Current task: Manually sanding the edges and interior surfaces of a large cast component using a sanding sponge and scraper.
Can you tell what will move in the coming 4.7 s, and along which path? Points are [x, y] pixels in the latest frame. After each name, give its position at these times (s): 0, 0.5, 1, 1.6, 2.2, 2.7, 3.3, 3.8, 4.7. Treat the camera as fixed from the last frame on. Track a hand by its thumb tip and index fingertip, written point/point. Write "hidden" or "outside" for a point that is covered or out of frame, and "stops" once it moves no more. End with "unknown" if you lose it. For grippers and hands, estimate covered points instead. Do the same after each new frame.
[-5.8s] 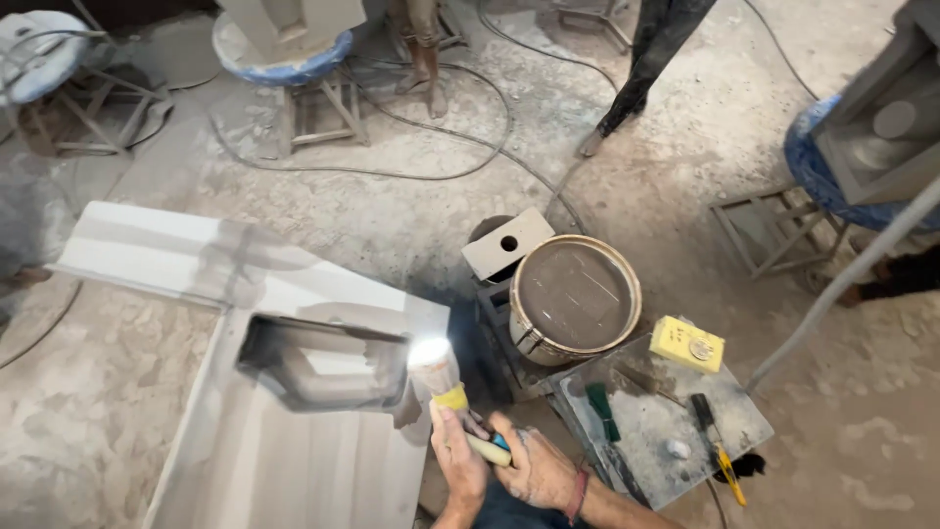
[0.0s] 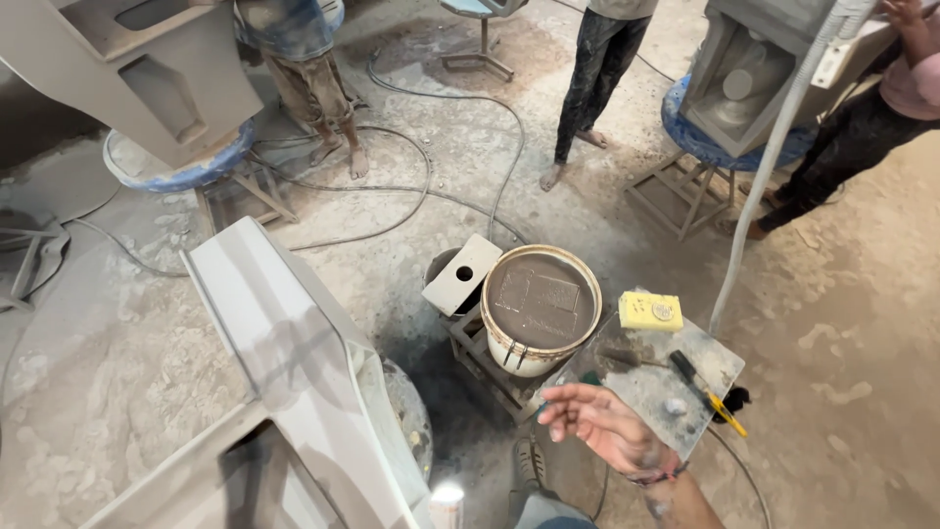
lit bulb in yellow holder: hidden hidden [462, 526] [448, 447] [453, 432] [454, 457] [472, 502] [506, 399] [500, 354]
air hose with teal tip: [545, 406] hidden hidden hidden [506, 337] [535, 354] [573, 378] [564, 381] [536, 391]
short beige tube: hidden hidden hidden hidden hidden hidden hidden [557, 449] [505, 412]
large grey cast component: hidden hidden [302, 458] [312, 404] [308, 399] [310, 410] [323, 398] [326, 385] [326, 385]
right hand: [588, 410]/[547, 394] [519, 399]/[505, 400] [520, 397]/[517, 400] [502, 341]/[503, 341] [526, 316]/[523, 323] unknown

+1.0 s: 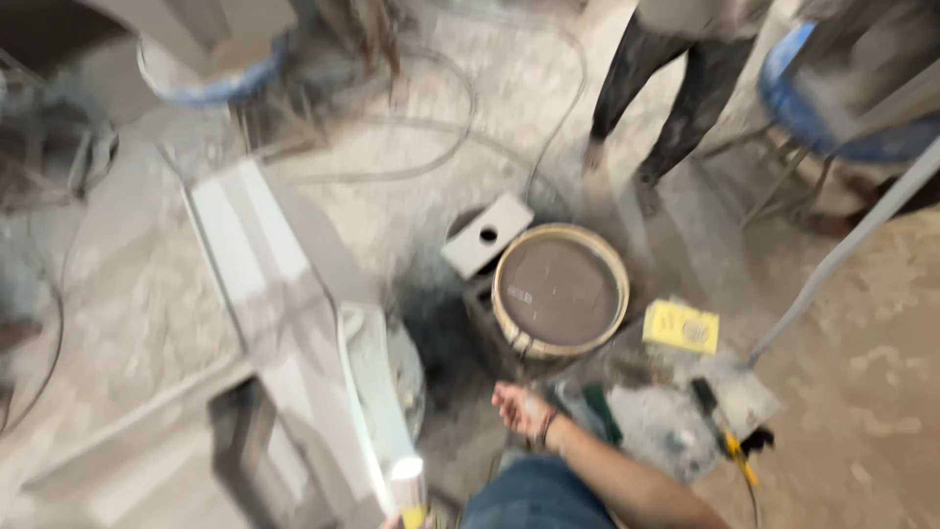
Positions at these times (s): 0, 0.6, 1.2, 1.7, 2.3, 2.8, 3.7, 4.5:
lit bulb in yellow holder: [408, 489] [408, 418] [422, 400] [417, 424] [421, 473] [464, 402] [460, 362] [431, 436]
air hose with teal tip: hidden hidden [516, 305] [541, 332] [574, 368] [555, 377] [497, 404] [461, 361]
short beige tube: hidden hidden hidden hidden hidden [521, 450] [448, 425] [421, 487]
large grey cast component: [279, 382] [292, 337] [289, 332] [290, 344] [307, 332] [309, 322] stops
left hand: [432, 514]/[425, 500] [427, 440]/[419, 435] [431, 412]/[424, 401] [425, 440]/[418, 421] [424, 503]/[420, 484] [472, 460]/[487, 453] [471, 427]/[473, 410] [444, 471]/[445, 473]
right hand: [501, 383]/[498, 384] [510, 309]/[512, 309] [543, 289]/[539, 295] unknown

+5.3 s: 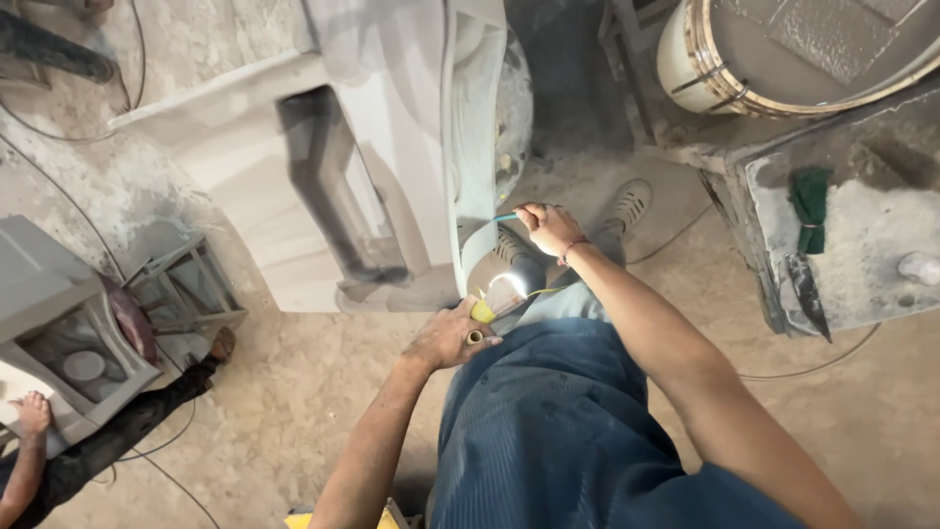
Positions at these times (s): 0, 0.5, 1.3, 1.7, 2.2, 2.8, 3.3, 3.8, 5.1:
lit bulb in yellow holder: [499, 297] [500, 293] [500, 279] [553, 236] [600, 215] [611, 232] [604, 250] [482, 294] [465, 308]
air hose with teal tip: [505, 217] [497, 236] [628, 309] [639, 352] [620, 313] [607, 339] [611, 312] [623, 263] hidden
short beige tube: [474, 338] [472, 335] [486, 321] [537, 288] [593, 291] [601, 332] [615, 300] [660, 247] hidden
left hand: [500, 345]/[490, 339] [499, 342]/[491, 337] [513, 315]/[499, 311] [547, 259]/[560, 282] [582, 247]/[605, 280] [598, 272]/[607, 281] [590, 298]/[612, 324] [484, 331]/[497, 348] [490, 341]/[495, 338]
right hand: [522, 215]/[517, 213] [515, 229]/[508, 232] [612, 301]/[619, 309] [613, 347]/[615, 346] [609, 320]/[623, 260] [585, 346]/[614, 293] [606, 326]/[629, 288] [638, 239]/[642, 236] [751, 124]/[755, 61]

